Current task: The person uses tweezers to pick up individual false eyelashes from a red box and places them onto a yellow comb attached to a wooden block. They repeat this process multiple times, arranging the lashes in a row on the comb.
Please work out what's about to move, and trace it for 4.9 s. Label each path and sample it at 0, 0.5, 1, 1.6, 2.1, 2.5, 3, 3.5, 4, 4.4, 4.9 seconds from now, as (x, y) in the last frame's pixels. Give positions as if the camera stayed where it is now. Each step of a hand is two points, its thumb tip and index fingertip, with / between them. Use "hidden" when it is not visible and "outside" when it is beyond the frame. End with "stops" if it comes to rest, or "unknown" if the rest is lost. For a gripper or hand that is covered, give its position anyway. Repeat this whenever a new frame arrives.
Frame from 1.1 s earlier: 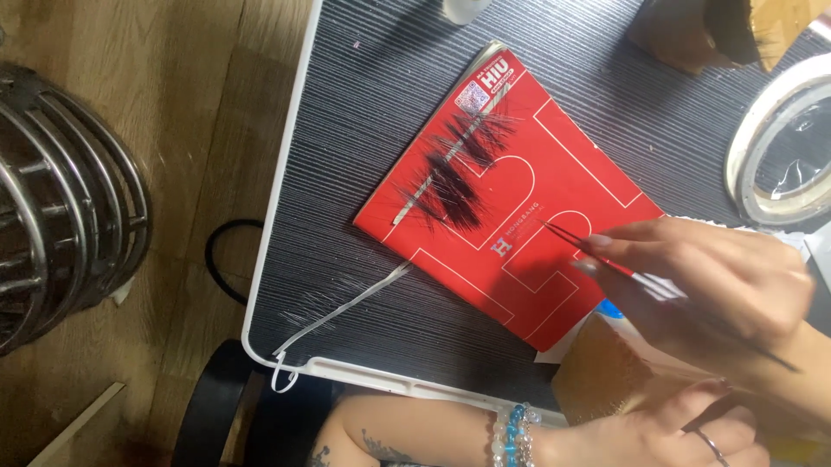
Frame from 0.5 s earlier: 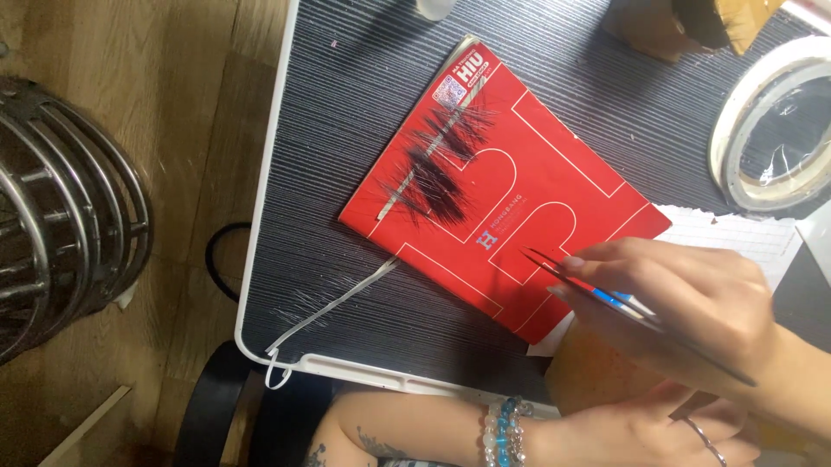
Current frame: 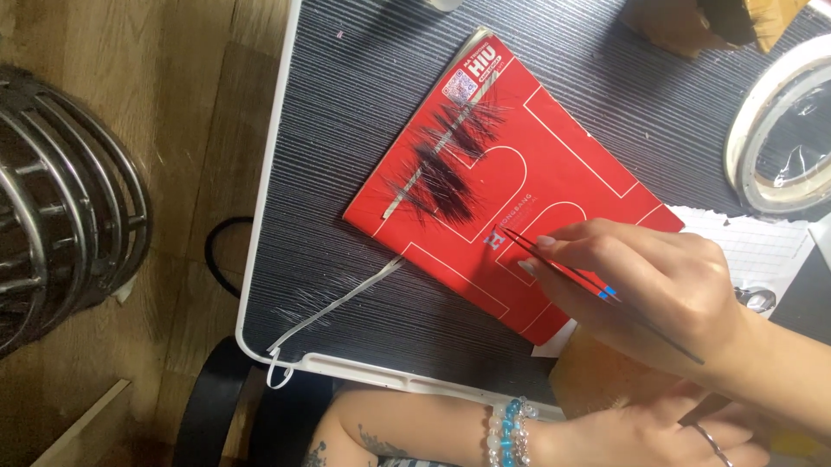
dark metal tweezers: (602, 293) (665, 317) (695, 317) (734, 294) (733, 295) (704, 259) (709, 290) (646, 330) (670, 340) (687, 336) (687, 331)
left hand: (722, 426)/(758, 424) (726, 458)/(761, 438) outside/(747, 455) (715, 453)/(730, 446) (726, 458)/(740, 440) (734, 450)/(736, 446) (720, 454)/(743, 444) (726, 457)/(758, 444) outside/(765, 460) (746, 410)/(728, 400) (741, 447)/(770, 438)
right hand: (534, 265)/(559, 259) (588, 290)/(610, 283) (627, 314)/(630, 288) (646, 299)/(642, 269) (640, 267)/(651, 250) (627, 250)/(636, 222) (619, 259)/(639, 249) (600, 290)/(620, 269) (631, 318)/(632, 288) (638, 332)/(627, 285) (630, 333)/(623, 289)

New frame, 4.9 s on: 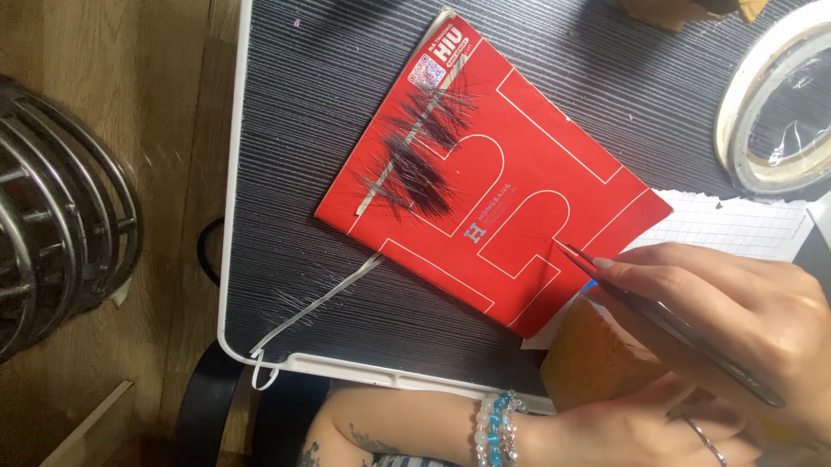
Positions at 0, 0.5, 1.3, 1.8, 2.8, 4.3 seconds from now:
dark metal tweezers: (670, 322) (661, 321) (661, 325) (724, 379) outside outside
left hand: (734, 437)/(764, 427) outside/(758, 448) (743, 462)/(772, 441) outside/(753, 442) outside/(807, 466) outside
right hand: (612, 325)/(604, 279) (602, 312)/(606, 275) (610, 309)/(613, 277) (707, 425)/(685, 345) outside outside

